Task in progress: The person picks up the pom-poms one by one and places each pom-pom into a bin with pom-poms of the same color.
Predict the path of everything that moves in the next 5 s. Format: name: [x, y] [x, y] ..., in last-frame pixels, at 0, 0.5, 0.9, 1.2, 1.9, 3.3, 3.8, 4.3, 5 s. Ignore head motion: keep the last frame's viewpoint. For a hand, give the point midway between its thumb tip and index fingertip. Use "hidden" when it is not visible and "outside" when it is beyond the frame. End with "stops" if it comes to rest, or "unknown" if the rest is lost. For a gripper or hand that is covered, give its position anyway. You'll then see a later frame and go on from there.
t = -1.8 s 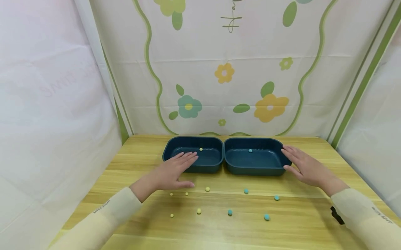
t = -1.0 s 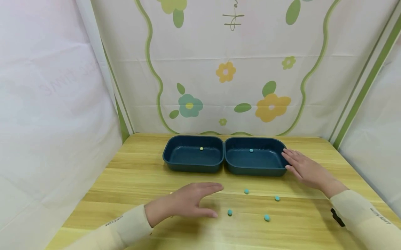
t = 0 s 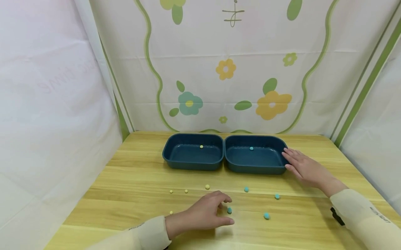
teal pom-pom: [229, 210] [229, 210] [229, 210] [230, 210] [230, 210] [238, 173] [243, 156] [247, 148] [245, 147]
left hand: [234, 214] [232, 215] [230, 215] [230, 215] [229, 215] [239, 177] [245, 160] [248, 151] [247, 150]

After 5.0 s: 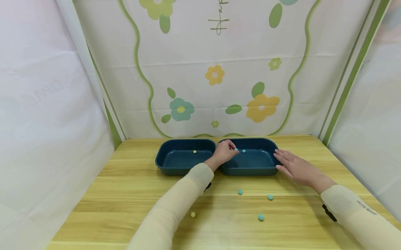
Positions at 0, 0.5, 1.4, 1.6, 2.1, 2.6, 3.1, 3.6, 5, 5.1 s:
teal pom-pom: [236, 149] [237, 159] stops
left hand: [238, 152] [238, 152] [245, 151] [247, 154] [250, 170] [247, 182] [245, 190] [243, 194] [245, 193] [246, 192]

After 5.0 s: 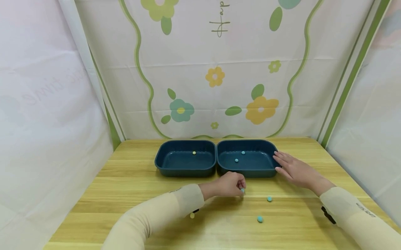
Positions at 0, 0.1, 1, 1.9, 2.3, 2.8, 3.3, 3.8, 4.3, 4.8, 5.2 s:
teal pom-pom: [242, 190] [244, 188] [239, 165] [230, 147] [230, 146] [230, 146] [224, 161] stops
left hand: [245, 194] [246, 193] [242, 167] [232, 148] [231, 147] [231, 147] [230, 148] [238, 151] [249, 166] [257, 183] [261, 200]

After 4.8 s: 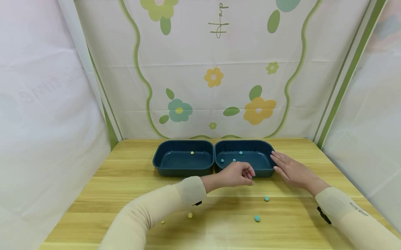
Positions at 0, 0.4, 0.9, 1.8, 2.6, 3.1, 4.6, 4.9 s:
teal pom-pom: [257, 218] [257, 218] [257, 218] [258, 218] [258, 210] [258, 188] [243, 153] [243, 153]
left hand: [255, 183] [259, 200] [262, 215] [261, 224] [262, 215] [262, 191] [246, 154] [246, 154]

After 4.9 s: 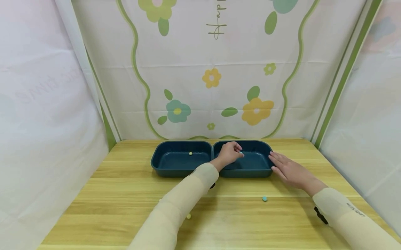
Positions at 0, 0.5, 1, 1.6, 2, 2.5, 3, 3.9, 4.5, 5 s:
teal pom-pom: [241, 153] [247, 166] stops
teal pom-pom: [265, 199] [265, 199] [265, 199] [265, 199] [265, 199] [265, 199] [265, 199] [265, 198] [267, 196] [267, 189]
left hand: [244, 154] [242, 154] [242, 153] [253, 158] [264, 170] [270, 188] [268, 199] [270, 202] [270, 199] [271, 192]

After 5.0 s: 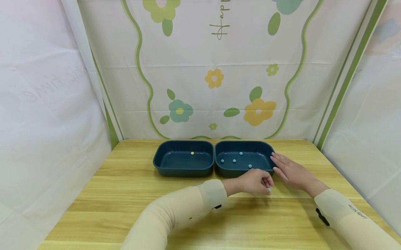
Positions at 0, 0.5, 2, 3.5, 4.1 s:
teal pom-pom: [269, 190] [264, 173] [235, 154] [236, 166] [236, 166]
left hand: [273, 192] [268, 175] [237, 155] [235, 153] [222, 153]

